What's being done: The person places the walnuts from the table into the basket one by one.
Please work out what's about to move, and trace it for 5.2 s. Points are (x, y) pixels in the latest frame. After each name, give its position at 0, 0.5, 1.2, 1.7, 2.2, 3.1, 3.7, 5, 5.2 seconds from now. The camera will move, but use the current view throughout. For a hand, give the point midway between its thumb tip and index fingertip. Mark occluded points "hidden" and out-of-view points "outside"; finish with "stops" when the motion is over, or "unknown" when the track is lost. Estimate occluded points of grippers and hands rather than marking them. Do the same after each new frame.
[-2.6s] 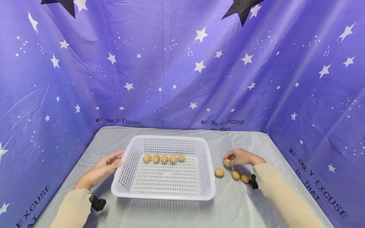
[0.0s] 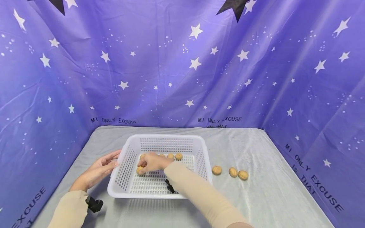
light brown walnut: (217, 170) (217, 170) (217, 170) (217, 170) (217, 170) (217, 170) (218, 164) (182, 151) (171, 156)
right hand: (140, 171) (142, 169) (159, 158) (185, 152) (209, 150) (218, 170) (220, 164) (183, 153) (173, 157)

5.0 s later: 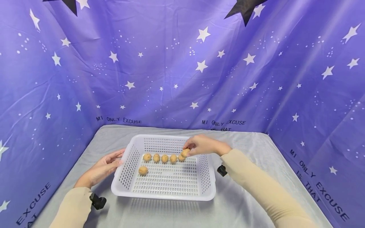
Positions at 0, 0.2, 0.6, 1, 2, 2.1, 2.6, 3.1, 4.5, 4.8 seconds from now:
light brown walnut: (186, 153) (175, 157) (160, 165) (155, 170) stops
right hand: (187, 154) (177, 158) (161, 167) (155, 172) (163, 162) (166, 161) (187, 155) (211, 154) (237, 176) (236, 169)

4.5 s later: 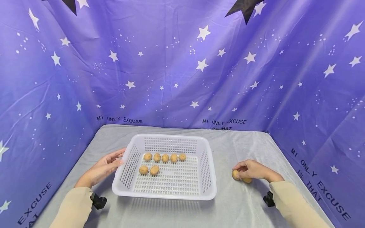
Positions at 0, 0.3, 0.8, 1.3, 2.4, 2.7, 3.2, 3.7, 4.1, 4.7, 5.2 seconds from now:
light brown walnut: (236, 174) (234, 168) (226, 154) (202, 150) (166, 170) stops
right hand: (238, 175) (237, 168) (229, 155) (204, 151) (166, 170) (166, 170) (168, 165) (182, 157) (202, 155) (230, 161) (247, 178)

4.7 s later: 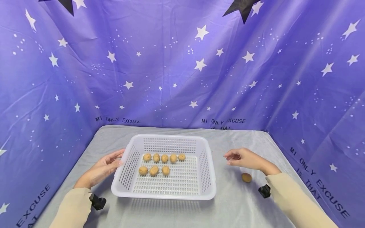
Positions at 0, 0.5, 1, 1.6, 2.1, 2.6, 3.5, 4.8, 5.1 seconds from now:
light brown walnut: (246, 177) (246, 178) (246, 176) (233, 161) (213, 152) (185, 155) (175, 169) stops
right hand: (229, 161) (247, 177) (247, 177) (235, 162) (214, 153) (186, 157) (175, 170) (180, 157) (189, 154)

